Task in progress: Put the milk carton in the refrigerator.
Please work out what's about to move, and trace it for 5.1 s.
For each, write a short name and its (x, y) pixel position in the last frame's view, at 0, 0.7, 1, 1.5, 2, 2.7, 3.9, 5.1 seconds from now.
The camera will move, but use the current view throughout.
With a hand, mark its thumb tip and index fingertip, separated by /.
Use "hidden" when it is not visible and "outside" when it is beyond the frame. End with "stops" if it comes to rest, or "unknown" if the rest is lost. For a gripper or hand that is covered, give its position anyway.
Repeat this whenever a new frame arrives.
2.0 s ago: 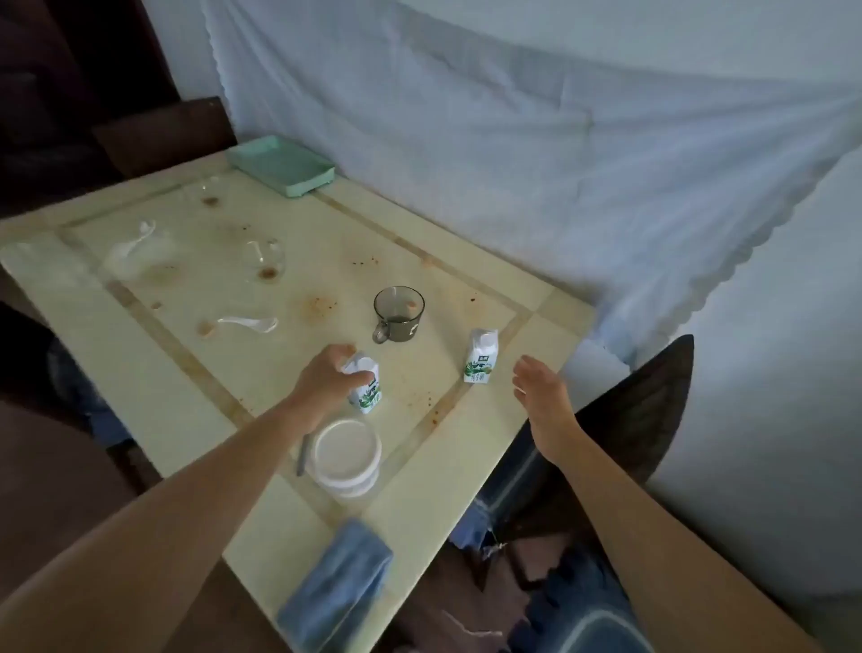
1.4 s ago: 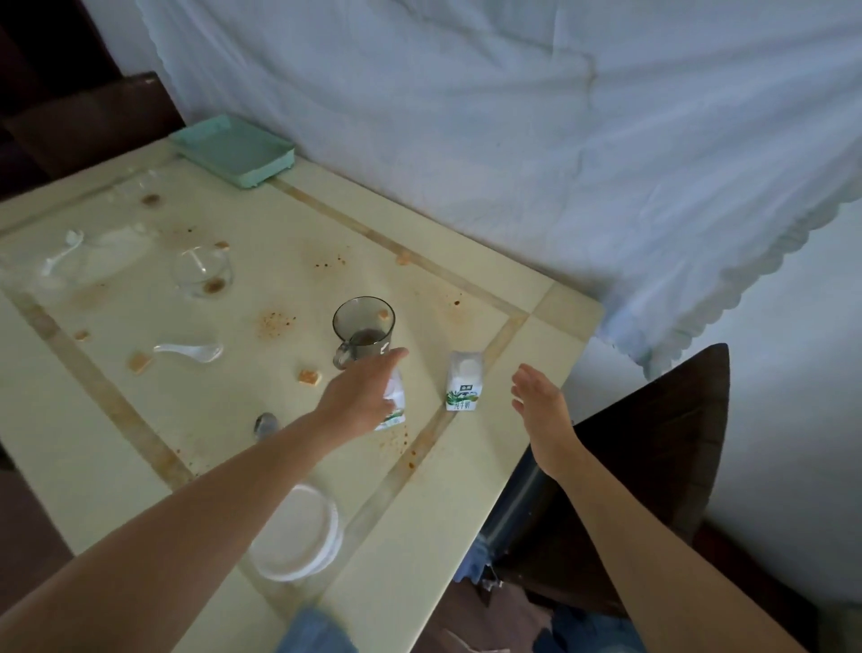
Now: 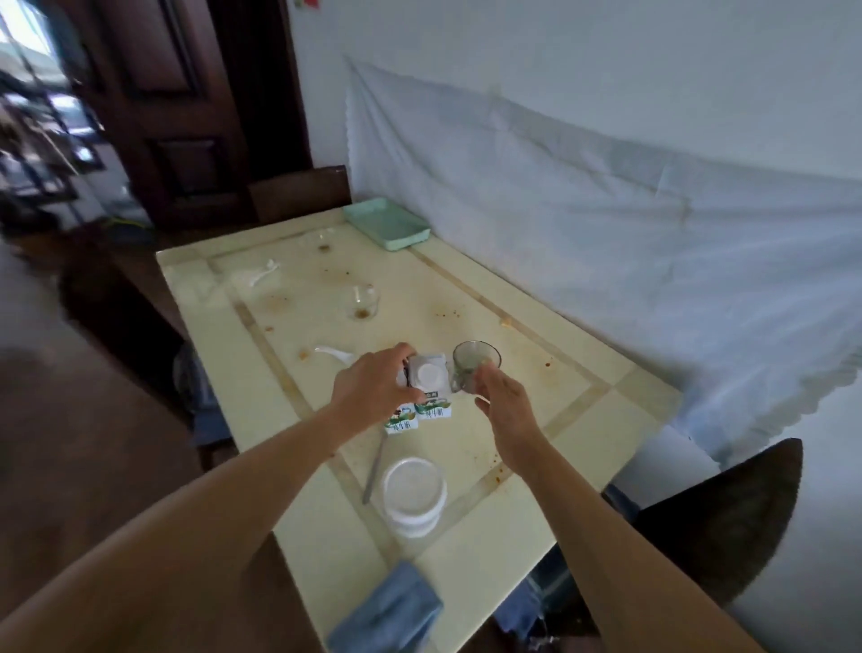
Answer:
white and green milk carton: (401, 409) outside hidden hidden hidden hidden hidden hidden
white and green milk carton: (431, 388) outside hidden hidden hidden hidden hidden hidden
left hand: (426, 394)/(414, 360) outside unknown
right hand: (479, 366)/(463, 379) outside unknown

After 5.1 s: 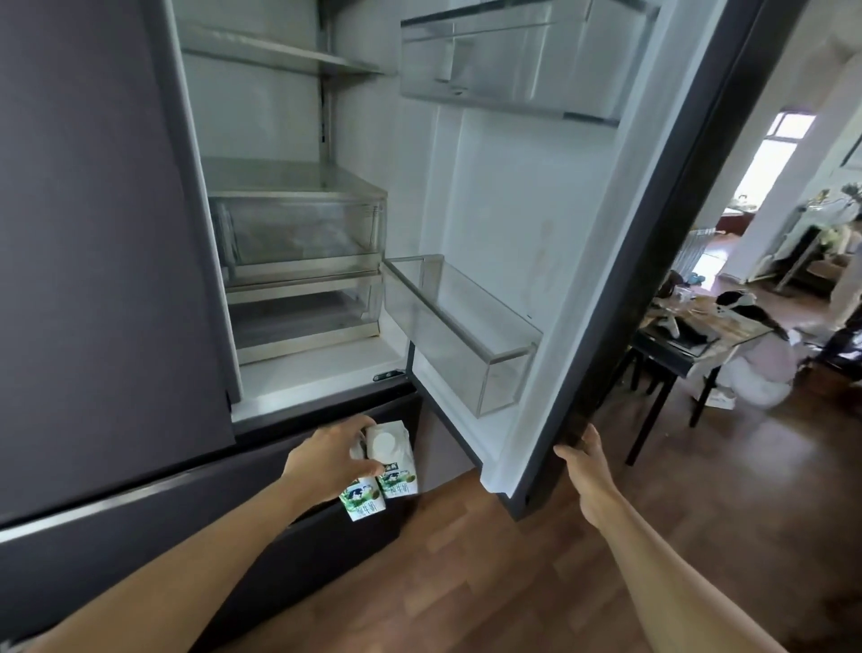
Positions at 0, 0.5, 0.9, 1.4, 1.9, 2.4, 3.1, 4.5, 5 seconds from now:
white and green milk carton: (361, 490) (349, 429) (305, 338) (299, 263) (295, 166) (268, 164) hidden (260, 149) (260, 149)
white and green milk carton: (393, 459) (377, 398) (327, 307) (324, 238) (336, 149) (315, 146) (308, 146) (316, 152) (316, 152)
dark refrigerator door: (552, 242) (517, 189) (517, 189) (517, 189) (517, 189) (517, 189) (517, 189) (517, 189) (505, 218)
left hand: (382, 464)/(377, 429) (370, 401)/(358, 373) (326, 310)/(309, 277) (316, 241)/(310, 206) (308, 142)/(280, 110) (272, 125)/(261, 113) (283, 116)/(267, 77) (539, 362)/(558, 321) (505, 340)/(540, 320)
right hand: (554, 448)/(570, 417) (441, 471)/(433, 458) (328, 283)/(336, 255) (310, 230)/(306, 201) (338, 130)/(339, 120) (311, 122)/(310, 115) (310, 124)/(320, 108) (705, 273)/(709, 268) (686, 277)/(682, 267)

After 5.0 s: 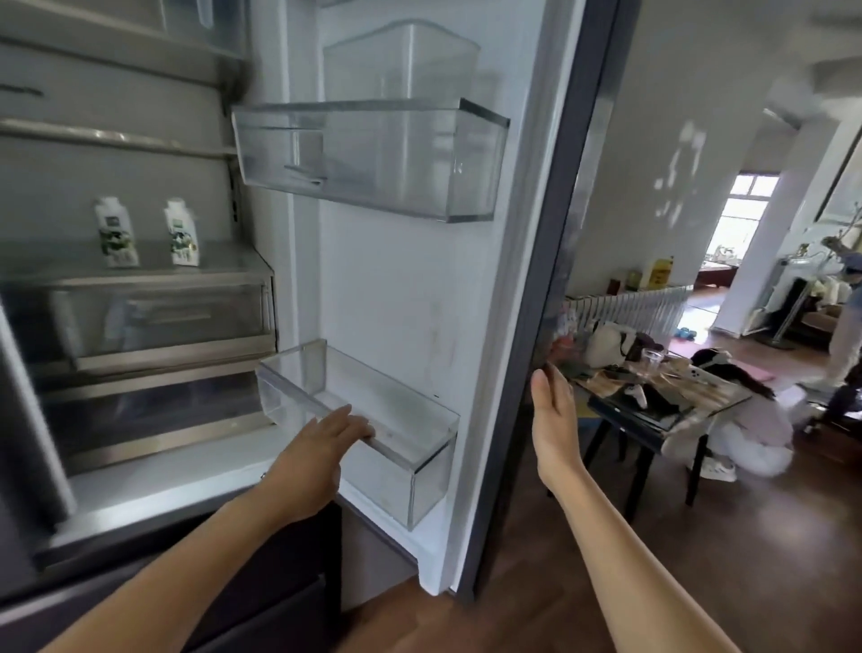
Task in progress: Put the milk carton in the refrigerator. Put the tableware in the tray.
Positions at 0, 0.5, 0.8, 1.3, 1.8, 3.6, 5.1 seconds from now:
dark refrigerator door: (424, 289) (435, 301) (399, 280) (320, 266) (299, 217) hidden hidden
left hand: (320, 456)/(372, 426) (157, 495)/(215, 427) (17, 507)/(82, 431) outside outside outside outside
right hand: (539, 372)/(544, 357) (367, 439)/(387, 424) (186, 452)/(254, 410) outside/(47, 370) outside outside unknown

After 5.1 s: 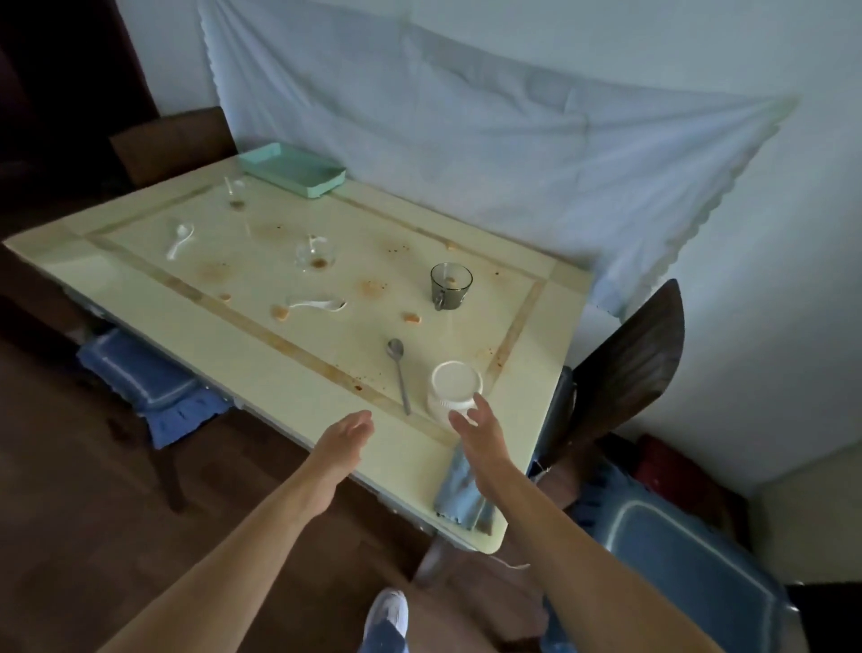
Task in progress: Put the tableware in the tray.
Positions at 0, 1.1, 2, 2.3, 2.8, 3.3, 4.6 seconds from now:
white lidded jar: (455, 392) (444, 362) (369, 174) (361, 167) (359, 175) stops
white ceramic spoon: (318, 304) (318, 304) hidden hidden hidden hidden (306, 288)
left hand: (370, 421)/(371, 408) (384, 323)/(388, 325) (331, 153)/(339, 157) (328, 155)/(335, 159) (326, 169)/(333, 173) (329, 177)/(335, 181) (268, 249)/(277, 253)
right hand: (449, 412)/(472, 394) (425, 377)/(456, 334) (355, 176)/(382, 153) (348, 167)/(373, 149) (347, 175)/(368, 160) (343, 177)/(367, 161) (314, 270)/(322, 273)

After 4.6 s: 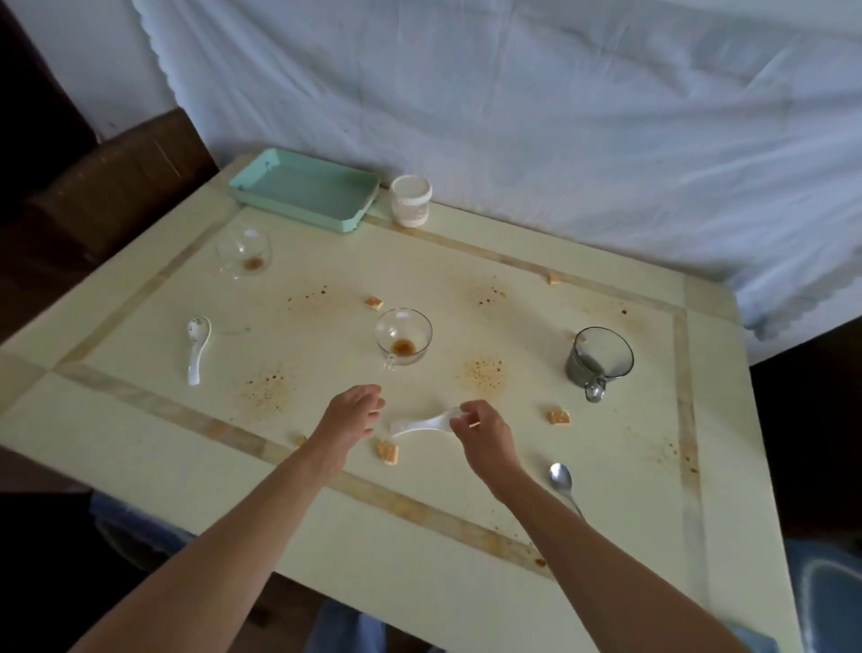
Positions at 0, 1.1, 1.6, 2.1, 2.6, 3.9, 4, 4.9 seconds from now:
white ceramic spoon: (428, 424) (416, 342) (409, 351) stops
white ceramic spoon: (197, 347) (197, 347) (197, 347) (200, 342) (208, 306) (237, 255) stops
left hand: (375, 394)/(383, 389) (340, 359)/(350, 355) (287, 351)/(299, 346) (195, 352)/(180, 361) (188, 317)/(195, 322) (244, 293)/(247, 293) (250, 305)/(256, 307) (231, 268)/(234, 274)
right hand: (455, 418)/(459, 410) (402, 348)/(396, 361) (408, 346)/(409, 357) (311, 316)/(314, 314) (311, 319)/(308, 319) (347, 361)/(338, 358) (368, 382)/(366, 382) (380, 332)/(364, 339)

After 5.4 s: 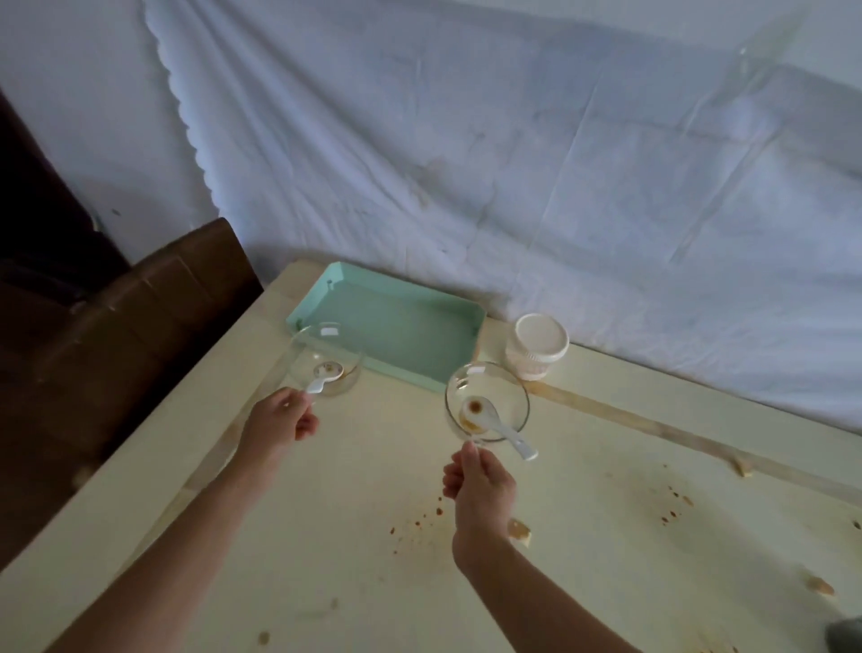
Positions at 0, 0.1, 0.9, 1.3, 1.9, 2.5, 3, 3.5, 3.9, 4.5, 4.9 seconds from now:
white ceramic spoon: (496, 424) (472, 381) (409, 306) (405, 306) stops
white ceramic spoon: (322, 377) (324, 342) (345, 291) stops
clear glass cup: (486, 401) (462, 360) (399, 294) stops
clear glass cup: (326, 359) (325, 326) (345, 278) stops
left hand: (308, 397)/(310, 411) (311, 359)/(314, 373) (334, 301)/(338, 304) (332, 299)/(332, 305) (397, 357)/(405, 355) (651, 607)/(653, 602) outside outside outside outside outside
right hand: (469, 446)/(450, 460) (445, 400)/(430, 412) (389, 319)/(380, 324) (379, 317)/(374, 323) (467, 394)/(456, 393) outside outside outside outside outside outside

